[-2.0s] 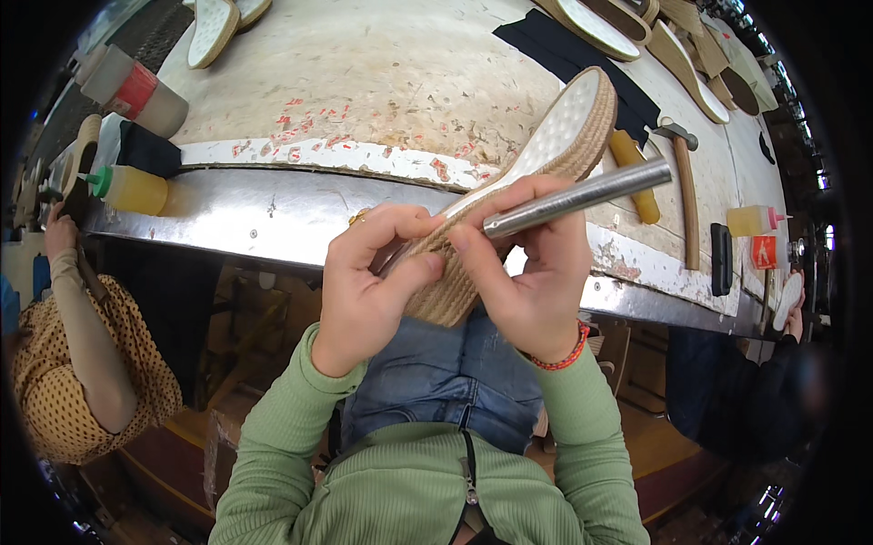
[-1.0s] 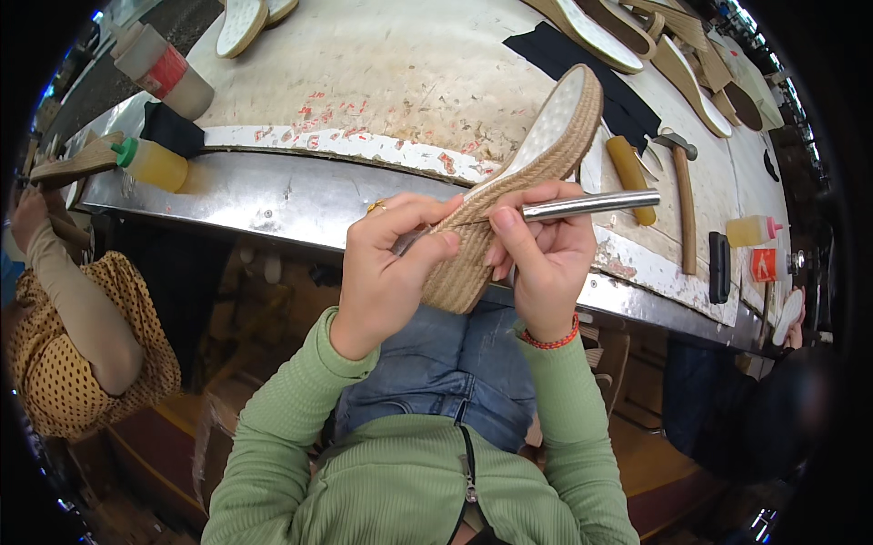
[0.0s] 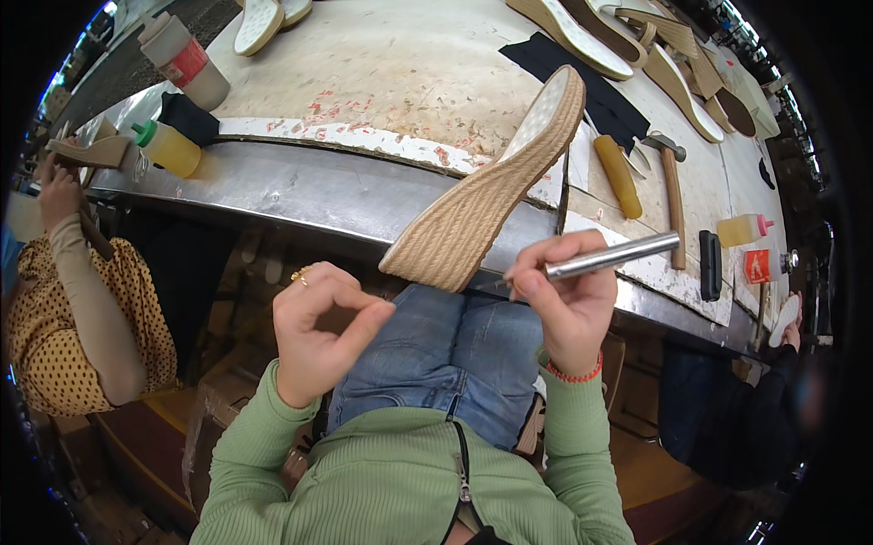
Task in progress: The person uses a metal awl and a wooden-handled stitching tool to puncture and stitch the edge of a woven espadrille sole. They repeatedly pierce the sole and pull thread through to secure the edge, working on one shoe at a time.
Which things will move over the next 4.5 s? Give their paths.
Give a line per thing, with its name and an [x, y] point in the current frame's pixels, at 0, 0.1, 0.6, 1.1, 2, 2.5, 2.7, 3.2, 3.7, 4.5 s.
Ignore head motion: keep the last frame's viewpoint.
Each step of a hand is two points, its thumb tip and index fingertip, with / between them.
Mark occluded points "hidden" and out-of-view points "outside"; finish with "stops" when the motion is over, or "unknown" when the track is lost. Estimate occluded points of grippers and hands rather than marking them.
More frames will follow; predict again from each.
woven jute wedge sole: [491, 195] [491, 195] [492, 193] [506, 186] [509, 185] [508, 184] [508, 182] [511, 179] [513, 179] [505, 182]
metal-handled awl: [593, 262] [576, 250] [601, 226] [631, 231] [610, 173] [609, 170] [610, 170] [610, 157] [613, 167] [657, 206]
left hand: [385, 315]/[372, 303] [382, 295]/[362, 267] [418, 281]/[404, 224] [440, 222]/[433, 200] [494, 187]/[509, 161] [493, 187]/[510, 163] [495, 185]/[509, 162] [493, 187]/[506, 165] [493, 186]/[503, 164] [429, 256]/[416, 160]
right hand: [519, 282]/[553, 253] [505, 267]/[535, 240] [546, 230]/[580, 205] [587, 226]/[609, 217] [536, 186]/[573, 163] [535, 186]/[573, 166] [537, 185]/[577, 167] [533, 173]/[572, 154] [529, 178]/[572, 162] [641, 232]/[654, 215]

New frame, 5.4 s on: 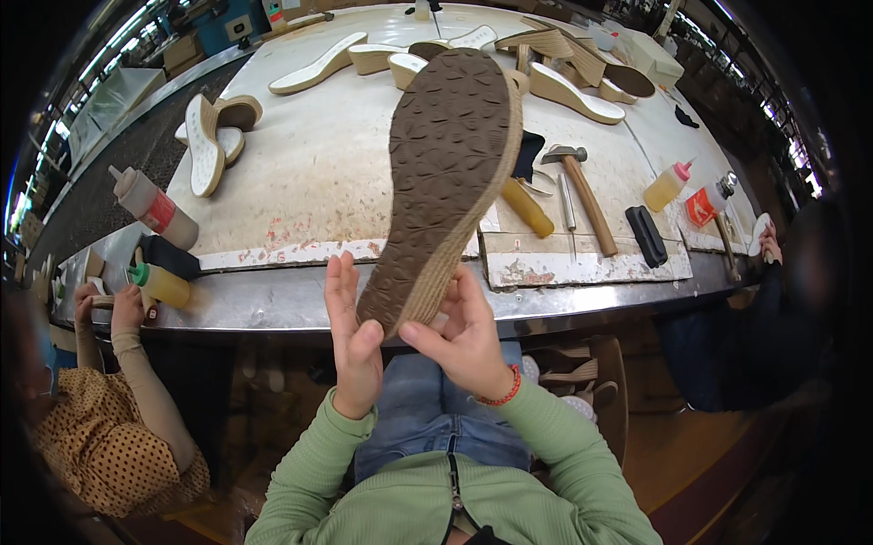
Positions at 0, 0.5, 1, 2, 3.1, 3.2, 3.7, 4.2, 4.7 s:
woven jute wedge sole: [439, 191] [395, 238] [403, 244] [380, 261] [370, 255] stops
small metal nippers: [540, 183] [540, 183] [540, 183] [540, 183] [540, 183] [540, 183] [515, 186] [552, 281] [477, 326]
left hand: [370, 322]/[334, 258] [399, 328]/[382, 287] [359, 191]/[325, 161] [326, 228]/[283, 192] [446, 299]/[435, 271] [447, 299]/[436, 270] [447, 296]/[436, 268] [446, 302]/[444, 268] [442, 296]/[443, 276]
right hand: [408, 323]/[425, 257] [438, 299]/[438, 254] [455, 323]/[460, 279] [503, 297]/[504, 273] [540, 182]/[548, 185] [545, 187]/[552, 190] [527, 185]/[533, 189] [571, 258]/[553, 273] [484, 309]/[477, 336]

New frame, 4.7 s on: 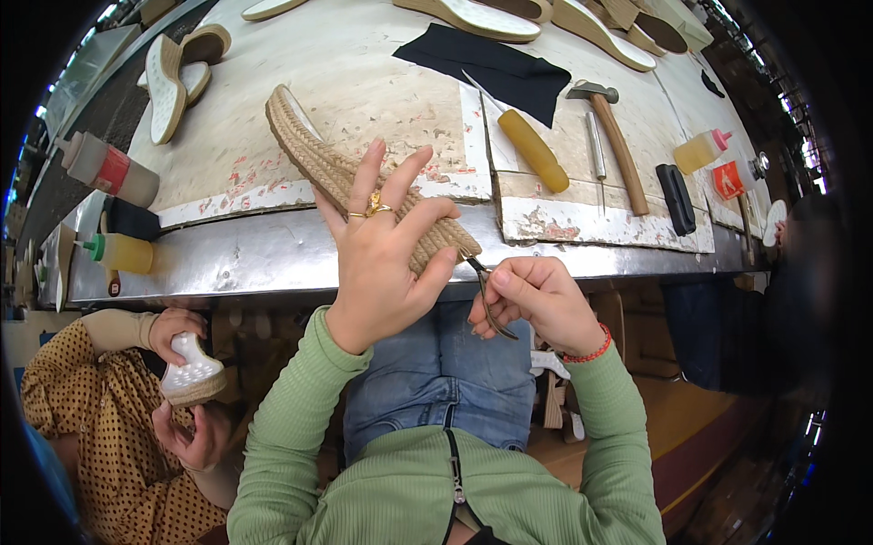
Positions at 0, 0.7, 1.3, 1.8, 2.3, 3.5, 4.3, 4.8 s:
woven jute wedge sole: [362, 191] [376, 182] [381, 165] [366, 171] [365, 169] [378, 179] [355, 194] [360, 195]
small metal nippers: [488, 292] [500, 289] [516, 293] [491, 335] [491, 328] [487, 302] [485, 294] [487, 290]
left hand: [445, 249]/[448, 225] [449, 257]/[454, 232] [487, 278]/[482, 254] [479, 327]/[473, 320] [472, 316]/[455, 312] [408, 267]/[405, 278] [440, 255]/[444, 222] [445, 251]/[447, 224]
right hand: [497, 269]/[485, 300] [504, 271]/[498, 294] [534, 286]/[530, 310] [510, 334]/[511, 336] [503, 330]/[500, 327] [506, 297]/[493, 309] [494, 284]/[483, 314] [494, 272]/[489, 302]

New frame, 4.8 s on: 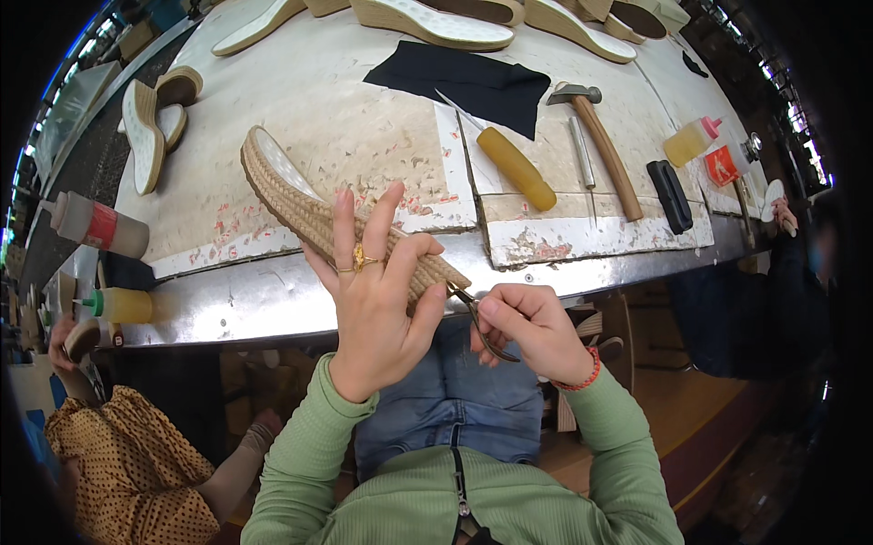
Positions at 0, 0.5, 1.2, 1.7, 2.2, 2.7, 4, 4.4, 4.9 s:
metal-handled awl: [584, 163] [584, 163] [584, 163] [593, 168] [577, 303] [546, 329] [552, 321] [541, 340] [537, 339]
small metal nippers: [479, 319] [549, 261] [566, 168] stops
right hand: [484, 301]/[481, 331] [569, 256]/[547, 286] [596, 177]/[604, 167] [613, 200]/[619, 174] [497, 289]/[521, 280] [462, 292]/[490, 291] [467, 299]/[502, 292] [458, 296]/[491, 296] [461, 295]/[487, 301]

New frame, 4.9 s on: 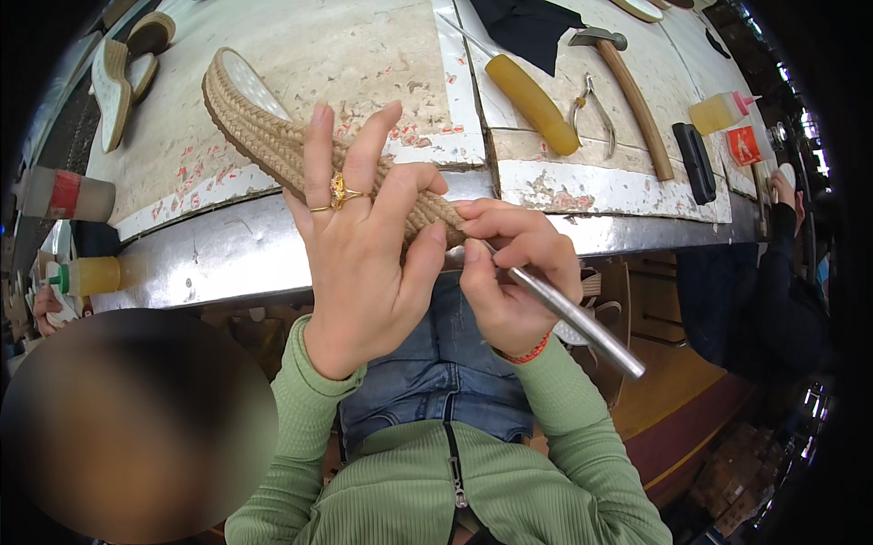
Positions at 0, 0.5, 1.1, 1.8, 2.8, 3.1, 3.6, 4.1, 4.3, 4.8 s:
metal-handled awl: [559, 308] [554, 305] [557, 296] [547, 298] [639, 100] [594, 98] stops
wooden-handled stitching awl: [516, 86] [516, 86] [516, 86] [516, 86] [516, 86] [516, 86] [554, 99] [503, 281] [503, 281] [498, 293]
left hand: [424, 223]/[424, 192] [421, 224]/[424, 193] [423, 222]/[427, 191] [425, 219]/[434, 194] [385, 246]/[344, 115] [362, 226]/[292, 110] [456, 234]/[405, 154] [456, 247]/[416, 163] [455, 237]/[412, 174] [449, 239]/[411, 188]
right hand: [465, 247]/[497, 255] [470, 249]/[502, 259] [471, 244]/[504, 254] [461, 242]/[496, 252] [608, 147]/[614, 118] [608, 134]/[614, 104] [549, 153]/[566, 105] [511, 333]/[504, 258] [508, 328]/[498, 261] [500, 342]/[494, 267]

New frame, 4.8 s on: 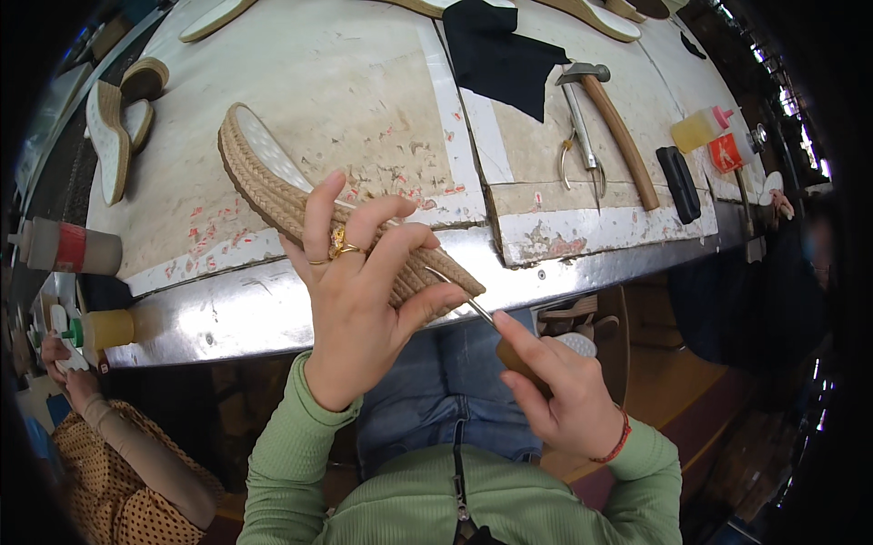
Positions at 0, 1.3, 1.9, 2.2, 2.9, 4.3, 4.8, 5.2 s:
woven jute wedge sole: [341, 225] [341, 227] [345, 228] [350, 228] [368, 273] [349, 327] [380, 326] [352, 320]
wooden-handled stitching awl: [505, 337] [508, 340] [513, 352] [551, 332] [551, 319] [503, 362] [451, 329] [463, 328]
left hand: [458, 294]/[422, 251] [467, 300]/[417, 250] [464, 295]/[426, 230] [421, 314]/[443, 214] [432, 295]/[420, 177] [227, 288]/[386, 255] [274, 298]/[389, 247] [220, 288]/[349, 187]
right hand: [508, 378]/[500, 316] [524, 376]/[509, 321] [509, 381]/[514, 326] [518, 370]/[550, 312] [520, 364]/[536, 312] [479, 412]/[481, 338] [403, 411]/[447, 287] [425, 383]/[456, 283]

